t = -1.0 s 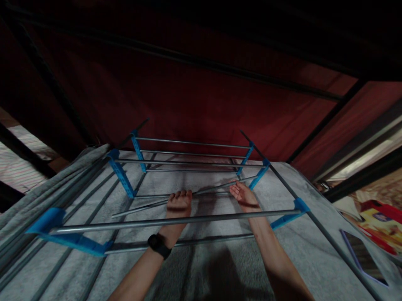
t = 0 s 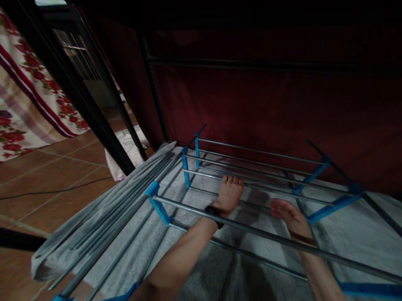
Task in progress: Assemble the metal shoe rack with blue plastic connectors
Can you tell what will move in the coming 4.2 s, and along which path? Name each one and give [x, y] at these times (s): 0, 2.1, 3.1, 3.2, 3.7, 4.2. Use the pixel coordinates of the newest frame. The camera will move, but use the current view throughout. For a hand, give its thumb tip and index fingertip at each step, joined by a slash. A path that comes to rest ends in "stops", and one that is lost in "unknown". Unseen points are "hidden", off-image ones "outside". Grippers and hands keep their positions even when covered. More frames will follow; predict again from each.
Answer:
right hand: [277, 204]/[273, 202] [198, 173]/[196, 171] [191, 172]/[187, 169] [190, 171]/[187, 169] [190, 170]/[187, 166] [193, 170]/[188, 165]

